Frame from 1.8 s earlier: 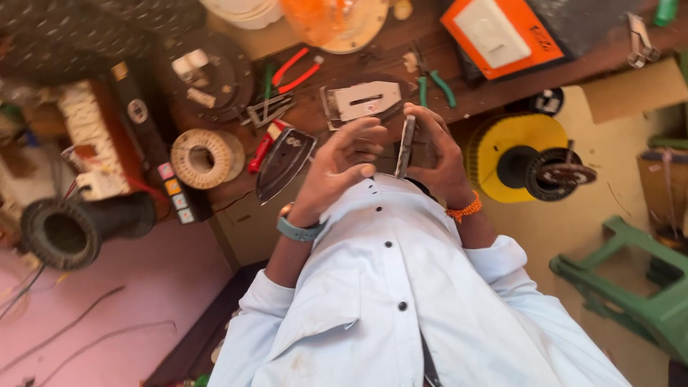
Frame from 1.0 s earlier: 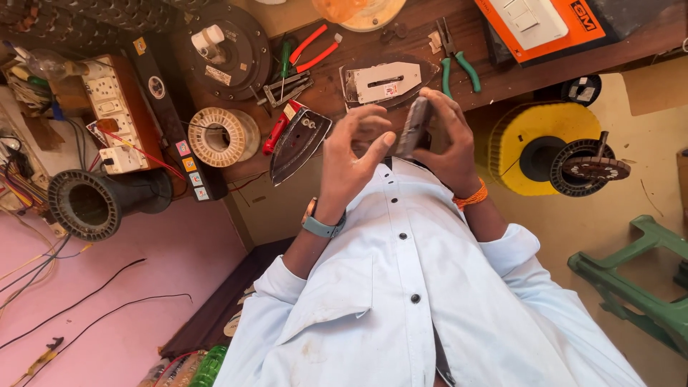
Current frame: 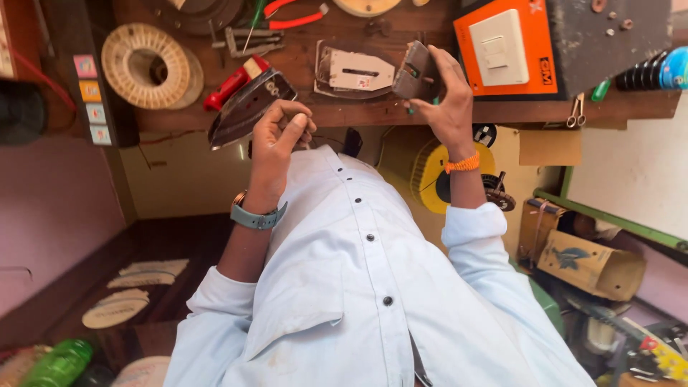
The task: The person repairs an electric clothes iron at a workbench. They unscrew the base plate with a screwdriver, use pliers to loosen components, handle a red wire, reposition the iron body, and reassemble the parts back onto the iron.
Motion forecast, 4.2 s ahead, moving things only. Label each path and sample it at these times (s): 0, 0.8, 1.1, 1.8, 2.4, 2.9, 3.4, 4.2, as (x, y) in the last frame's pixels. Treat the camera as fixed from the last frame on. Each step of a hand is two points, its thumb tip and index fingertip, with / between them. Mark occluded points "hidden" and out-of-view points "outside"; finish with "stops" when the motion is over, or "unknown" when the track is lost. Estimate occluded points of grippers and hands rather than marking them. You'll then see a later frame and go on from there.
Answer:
grey slotted iron pressure plate: (415, 72) (395, 61) (425, 69) (445, 66) (451, 64) (457, 60) (435, 54) (358, 51)
left hand: (301, 117)/(305, 114) (319, 83)/(342, 30) (321, 91)/(335, 25) (326, 84)/(326, 33) (320, 82)/(319, 25) (322, 82)/(316, 29) (326, 79)/(319, 28) (332, 73)/(325, 24)
right hand: (403, 103)/(432, 44) (384, 94)/(408, 40) (406, 99)/(433, 54) (424, 92)/(451, 52) (431, 87)/(461, 53) (439, 81)/(465, 52) (414, 85)/(447, 39) (365, 78)/(368, 23)

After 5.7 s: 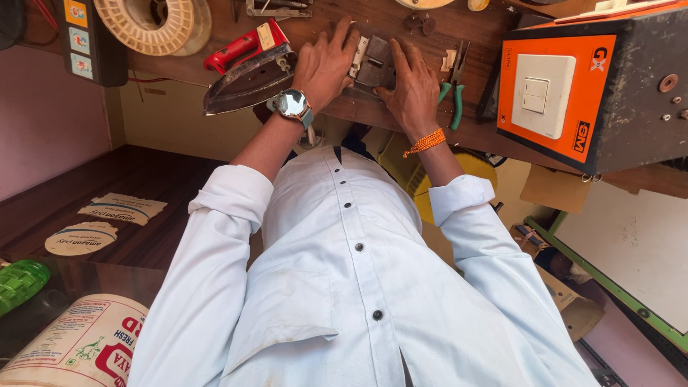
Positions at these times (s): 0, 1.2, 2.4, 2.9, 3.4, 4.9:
rusty round washer: (413, 22) (413, 22) (430, 31) (414, 76) (421, 74) (406, 79)
left hand: (347, 81)/(353, 25) (355, 90)/(379, 27) (360, 86)/(377, 28) stops
right hand: (377, 94)/(395, 39) (409, 100)/(421, 75) (422, 31)/(431, 12) (407, 77)/(412, 62) (418, 64)/(422, 56) (400, 88)/(411, 69)

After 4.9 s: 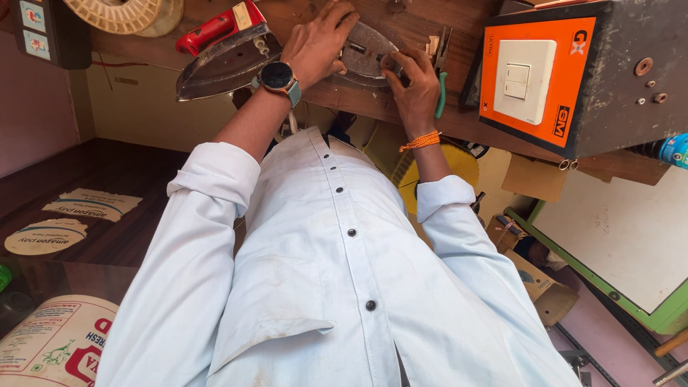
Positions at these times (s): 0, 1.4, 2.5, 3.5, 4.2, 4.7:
rusty round washer: (387, 60) (401, 39) (389, 61) stops
right hand: (382, 71)/(393, 51) (397, 34)/(395, 23) (391, 68)/(393, 60) (391, 66)/(399, 59) (387, 63)/(395, 59) (388, 64)/(390, 57)

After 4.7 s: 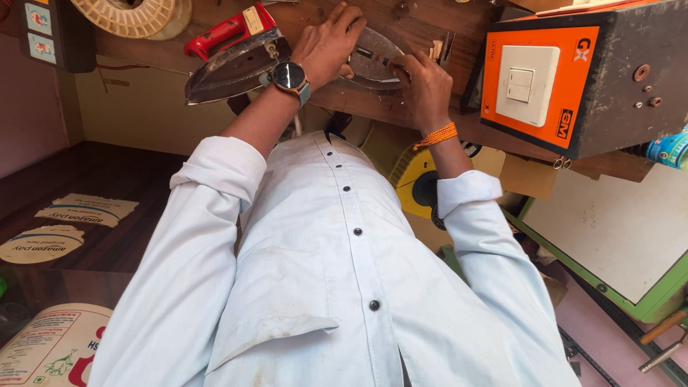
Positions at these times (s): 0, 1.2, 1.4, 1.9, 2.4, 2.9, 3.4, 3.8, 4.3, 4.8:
right hand: (394, 67)/(396, 61) (402, 62)/(413, 53) (393, 69)/(405, 67) (392, 66)/(399, 64) (391, 68)/(396, 61) (389, 63)/(396, 59) (390, 67)/(403, 63) (389, 68)/(394, 59) (388, 65)/(395, 60) (392, 64)/(400, 63)

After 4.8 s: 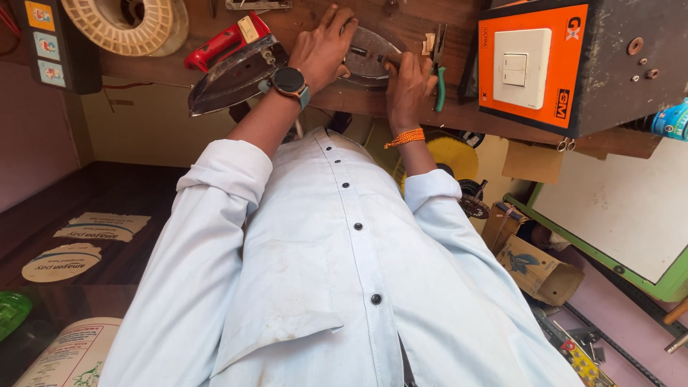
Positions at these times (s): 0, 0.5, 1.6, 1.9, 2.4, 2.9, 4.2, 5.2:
dark round metal washer: (392, 6) hidden (409, 22) (408, 23) (413, 28) (423, 32) (442, 121) (449, 94)
left hand: (348, 70)/(360, 10) (348, 74)/(362, 12) (349, 74)/(360, 12) (349, 75)/(361, 11) (348, 70)/(360, 12) (347, 70)/(357, 12) (336, 76)/(351, 20) (335, 75)/(354, 20)
right hand: (388, 59)/(397, 57) outside (400, 21)/outside (398, 20)/(406, 0) (402, 15)/(408, 6) (425, 25)/(423, 15) (451, 119)/(446, 107) (454, 98)/(444, 95)

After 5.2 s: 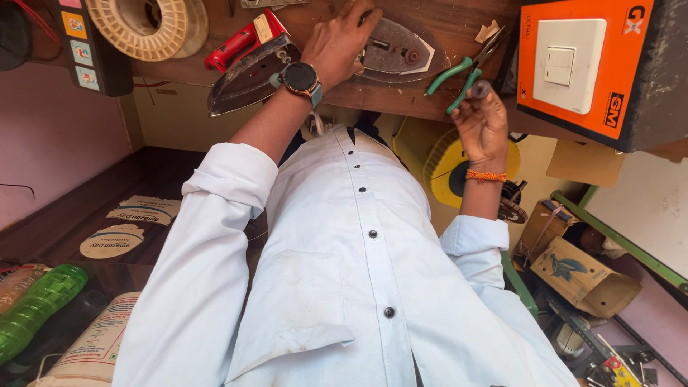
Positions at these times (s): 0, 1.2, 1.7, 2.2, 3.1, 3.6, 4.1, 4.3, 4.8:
dark round metal washer: (480, 89) (409, 35) (465, 30) (417, 42) hidden hidden hidden hidden hidden
right hand: (488, 93)/(477, 89) (405, 30)/(405, 21) (470, 31)/(472, 23) (414, 47)/(417, 36) (394, 45)/(395, 41) (396, 45)/(408, 42) (398, 37)/(409, 36) (400, 43)/(397, 36) (392, 47)/(394, 42)

